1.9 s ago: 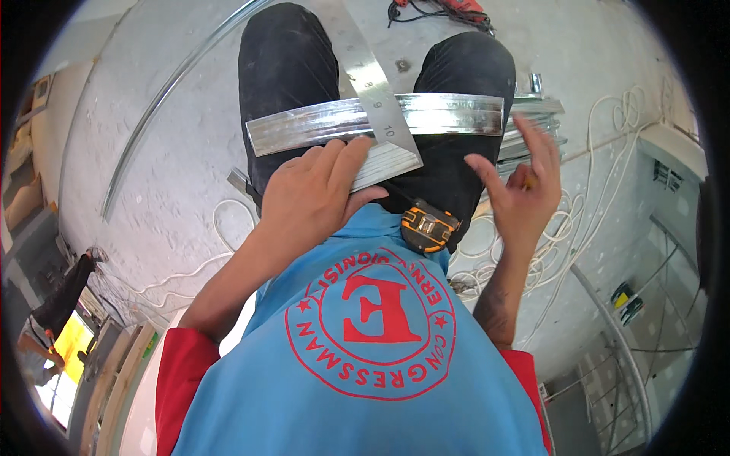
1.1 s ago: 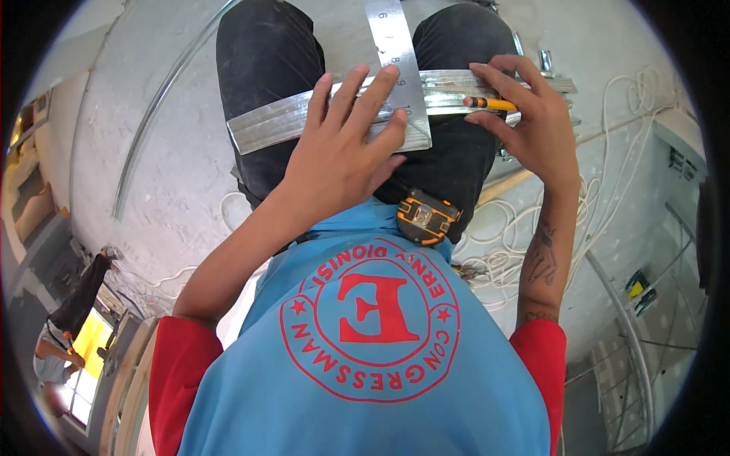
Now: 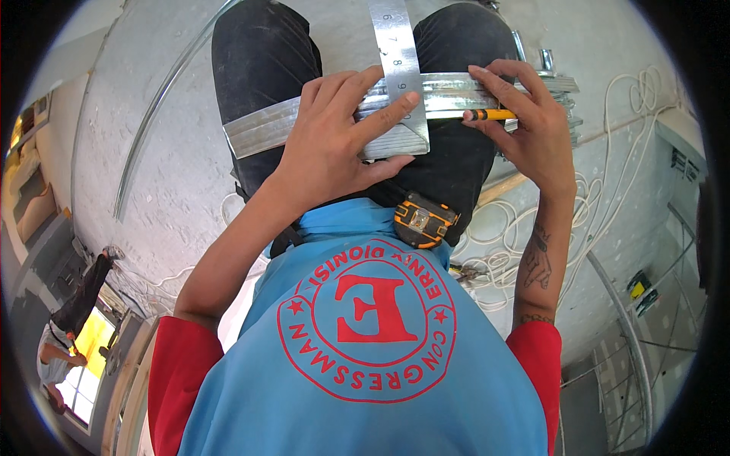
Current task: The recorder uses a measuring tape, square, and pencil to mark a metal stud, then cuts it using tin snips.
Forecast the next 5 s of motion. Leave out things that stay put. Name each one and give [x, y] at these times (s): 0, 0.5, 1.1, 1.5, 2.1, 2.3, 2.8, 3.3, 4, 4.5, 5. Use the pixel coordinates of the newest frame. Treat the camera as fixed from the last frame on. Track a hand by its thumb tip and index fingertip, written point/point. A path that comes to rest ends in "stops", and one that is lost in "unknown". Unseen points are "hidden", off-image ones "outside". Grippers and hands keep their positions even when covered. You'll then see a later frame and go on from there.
yellow pencil: [493, 114] [492, 115] [492, 115] [492, 114] [492, 114] [492, 114] [490, 116] [582, 157] [489, 129] [474, 136] [468, 139]
right hand: [473, 118]/[472, 70] [474, 117]/[470, 70] [474, 118]/[471, 70] [474, 118]/[471, 68] [474, 119]/[471, 69] [473, 119]/[471, 69] [473, 117]/[471, 69] [601, 166]/[533, 105] [464, 100]/[466, 83] [447, 106]/[449, 88] [440, 105]/[443, 90]

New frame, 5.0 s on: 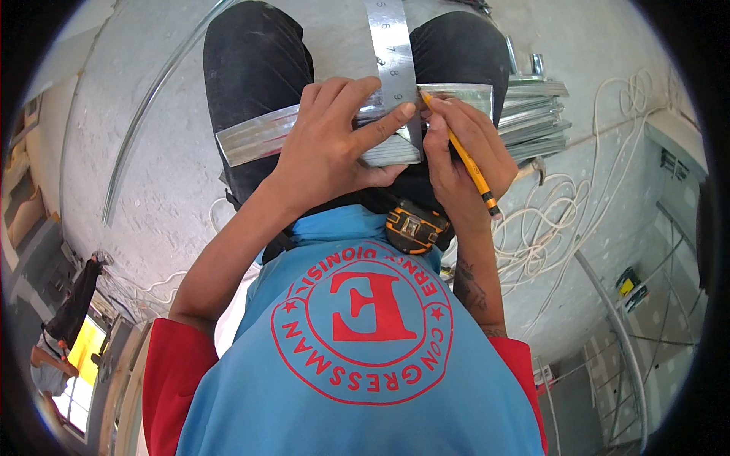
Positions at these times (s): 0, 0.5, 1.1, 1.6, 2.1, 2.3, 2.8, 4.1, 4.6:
short silver metal stud: [356, 114] [354, 115] [356, 117] [357, 113] [363, 108] [360, 109] outside outside outside
steel try square: [398, 84] [398, 84] [397, 81] [396, 81] [415, 100] [561, 139] [579, 143] [462, 115] [464, 121]
yellow pencil: [461, 150] [455, 157] [450, 176] [457, 219] [457, 154] [546, 214] [547, 201] [532, 169] [491, 127]
left hand: [387, 162]/[422, 111] [384, 160]/[423, 110] [382, 160]/[421, 111] [381, 160]/[413, 110] [364, 156]/[379, 81] [359, 140]/[378, 76] outside [390, 130]/[365, 53] [352, 172]/[429, 150]
right hand: [434, 116]/[436, 101] [430, 121]/[436, 104] [427, 138]/[434, 117] [437, 175]/[440, 157] [427, 148]/[414, 161] [524, 192]/[514, 188] [529, 186]/[517, 196] [513, 154]/[499, 166] [480, 121]/[483, 136]

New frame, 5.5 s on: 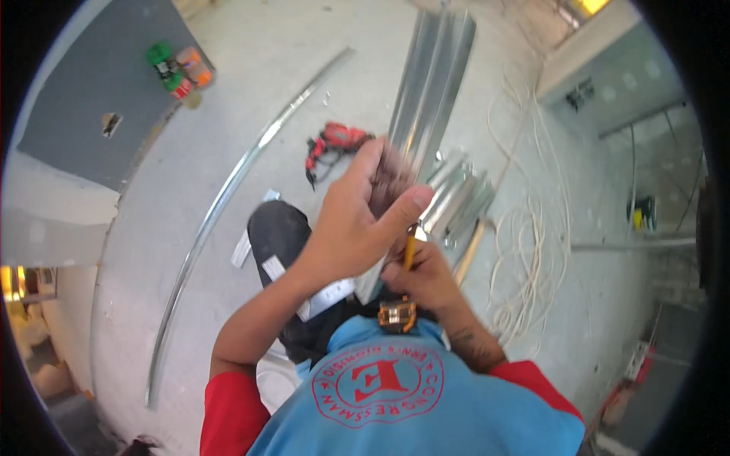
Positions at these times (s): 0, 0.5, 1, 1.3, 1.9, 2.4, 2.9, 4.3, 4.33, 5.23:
short silver metal stud: [416, 137] [313, 158] [233, 160] [245, 184] [308, 191] [318, 231] [317, 222] [325, 228] [325, 228] [326, 222]
yellow pencil: [409, 249] [431, 221] [404, 172] [412, 154] [448, 125] [421, 192] [443, 233] [408, 261] [418, 252] [425, 194]
orange and black tape measure: [397, 316] [397, 316] [397, 316] [397, 316] [397, 316] [397, 316] [397, 316] [349, 299] [341, 294] [276, 278]
left hand: [426, 193]/[400, 144] [308, 204]/[282, 162] [215, 142]/[213, 144] [214, 199]/[213, 179] [290, 231]/[291, 210] [320, 280]/[323, 270] [311, 242]/[302, 207] [358, 299]/[358, 266] [350, 294]/[351, 261] [288, 265]/[297, 242]
right hand: [378, 269]/[377, 254] [399, 233]/[395, 221] [372, 180]/[361, 164] [370, 162]/[360, 149] [405, 127]/[388, 108] [393, 208]/[398, 204] [420, 250]/[425, 243] [382, 283]/[384, 271] [392, 271]/[394, 259] [404, 201]/[411, 203]

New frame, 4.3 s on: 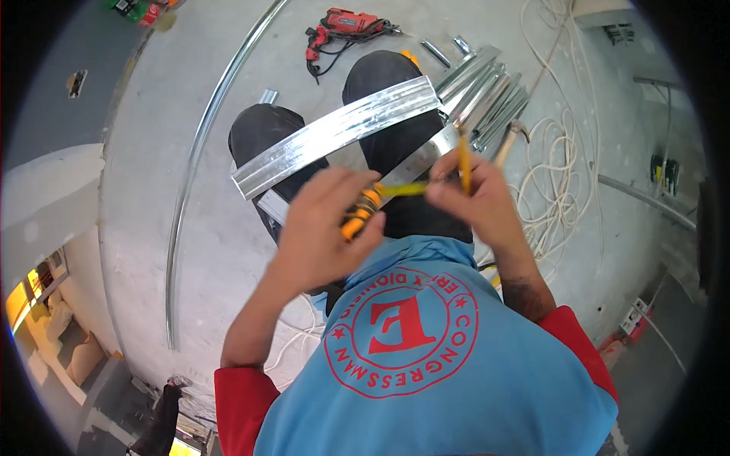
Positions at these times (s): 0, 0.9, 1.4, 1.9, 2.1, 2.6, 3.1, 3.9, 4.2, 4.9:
short silver metal stud: [336, 129] [338, 120] [326, 130] [325, 130] [325, 130] [318, 134] [321, 133] stops
yellow pencil: [464, 163] [467, 89] [467, 75] [471, 86] [470, 88] [464, 88] [463, 86] [527, 105] [451, 108] [440, 114]
orange and black tape measure: [360, 211] [277, 195] [280, 185] [283, 195] [286, 192] [305, 183] hidden hidden hidden hidden
left hand: [375, 217]/[375, 172] [290, 181]/[300, 149] [290, 172]/[301, 144] [293, 184]/[307, 157] [292, 184]/[305, 155] [304, 175]/[322, 146] [344, 166]/[353, 133] [350, 162]/[351, 130] stops
right hand: [430, 186]/[431, 169] [440, 95]/[447, 98] [443, 78]/[451, 82] [448, 91]/[455, 96] [446, 90]/[454, 96] [430, 99]/[446, 102] [429, 98]/[445, 102] [527, 86]/[483, 74] [419, 104]/[414, 86] [402, 114]/[393, 105]

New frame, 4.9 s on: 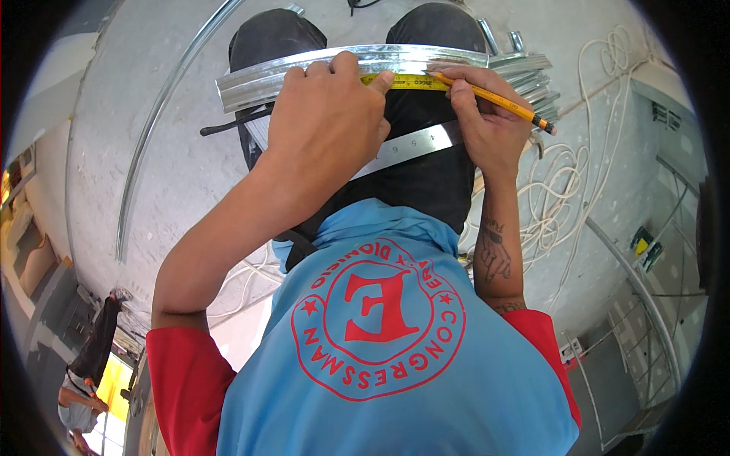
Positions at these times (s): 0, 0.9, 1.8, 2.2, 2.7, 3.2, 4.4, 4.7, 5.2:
steel try square: [395, 150] [395, 150] [395, 150] [395, 150] [395, 150] [372, 172] [371, 59] [388, 46] [390, 44]
yellow pencil: [493, 99] [488, 97] [556, 109] [622, 207] [595, 209] [478, 66] [472, 78] [469, 76] [467, 73]
orange and black tape measure: hidden hidden hidden [399, 214] [418, 227] [367, 183] stops
left hand: [369, 105]/[381, 73] [371, 107]/[380, 74] [362, 106]/[382, 71] [402, 235]/[455, 203] [408, 229]/[451, 186] [288, 196]/[329, 177] [369, 133]/[381, 92] [365, 109]/[396, 76] [376, 111]/[402, 72]
right hand: [452, 80]/[445, 66] [447, 80]/[442, 67] [526, 83]/[513, 60] [624, 200]/[617, 155] [584, 155]/[582, 125] [452, 83]/[438, 28] [449, 84]/[443, 38] [449, 84]/[439, 38] [451, 78]/[436, 36]

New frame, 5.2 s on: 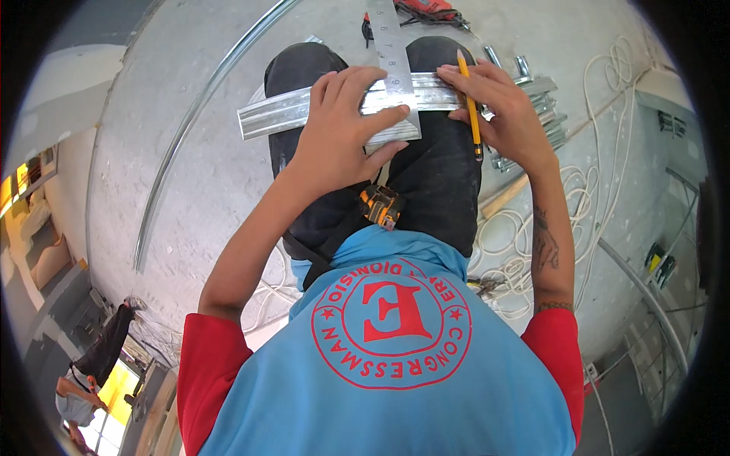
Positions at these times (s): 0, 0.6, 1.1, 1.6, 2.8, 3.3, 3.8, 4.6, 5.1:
yellow pencil: [470, 103] [468, 97] [468, 102] [469, 102] [469, 113] [469, 113] [466, 114] [453, 127] [452, 124]
left hand: [389, 140]/[411, 104] [387, 139]/[397, 85] [385, 141]/[404, 93] [389, 139]/[407, 93] [398, 141]/[412, 97] stops
right hand: [456, 107]/[440, 70] [458, 101]/[437, 67] [457, 107]/[441, 81] [457, 106]/[442, 79] [452, 96]/[446, 81] [452, 94]/[446, 81] [445, 96]/[441, 83] [432, 105]/[431, 88] [434, 104]/[433, 92]

